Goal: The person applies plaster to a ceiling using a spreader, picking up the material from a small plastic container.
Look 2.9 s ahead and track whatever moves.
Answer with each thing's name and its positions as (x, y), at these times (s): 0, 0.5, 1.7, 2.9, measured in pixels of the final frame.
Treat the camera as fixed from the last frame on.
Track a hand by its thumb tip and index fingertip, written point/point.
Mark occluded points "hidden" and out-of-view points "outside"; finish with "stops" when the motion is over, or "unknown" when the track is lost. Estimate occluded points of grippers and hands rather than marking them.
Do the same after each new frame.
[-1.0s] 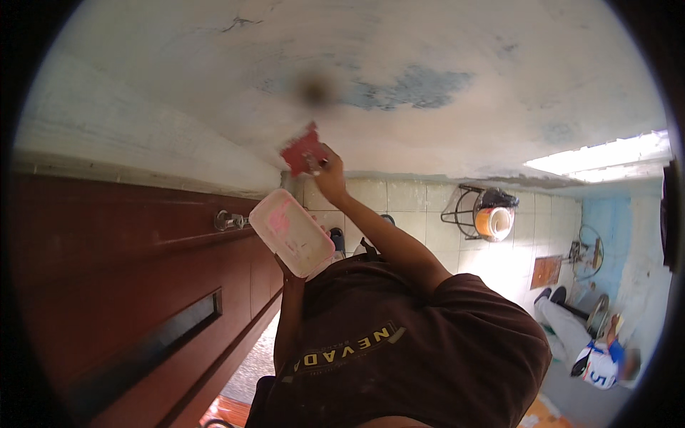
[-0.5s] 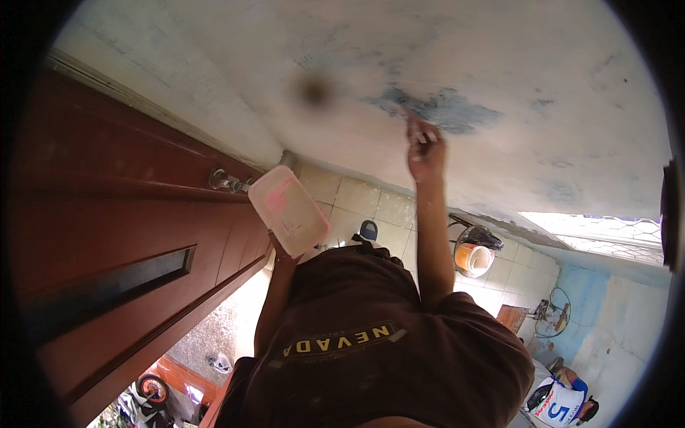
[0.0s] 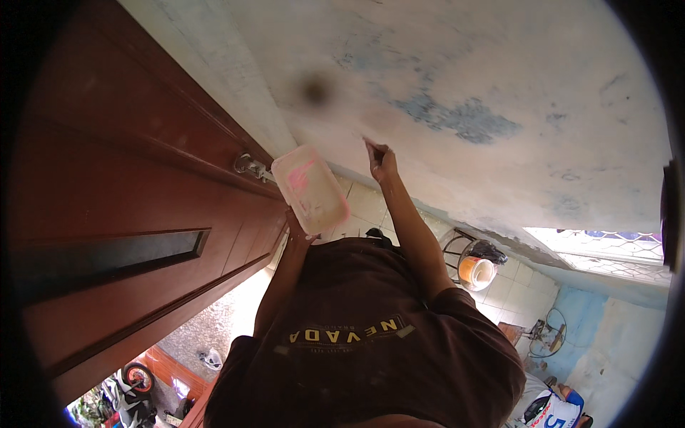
red plastic spreader: (371, 144) (440, 129) (504, 127) (456, 191)
pink plastic plaster container: (309, 190) (309, 189) (334, 187) (378, 185)
left hand: (285, 198)/(311, 182) (281, 188)/(304, 177) (311, 187)/(337, 178) (359, 179)/(379, 171)
right hand: (382, 142)/(375, 137) (449, 136)/(442, 127) (518, 145)/(506, 128) (470, 193)/(464, 186)

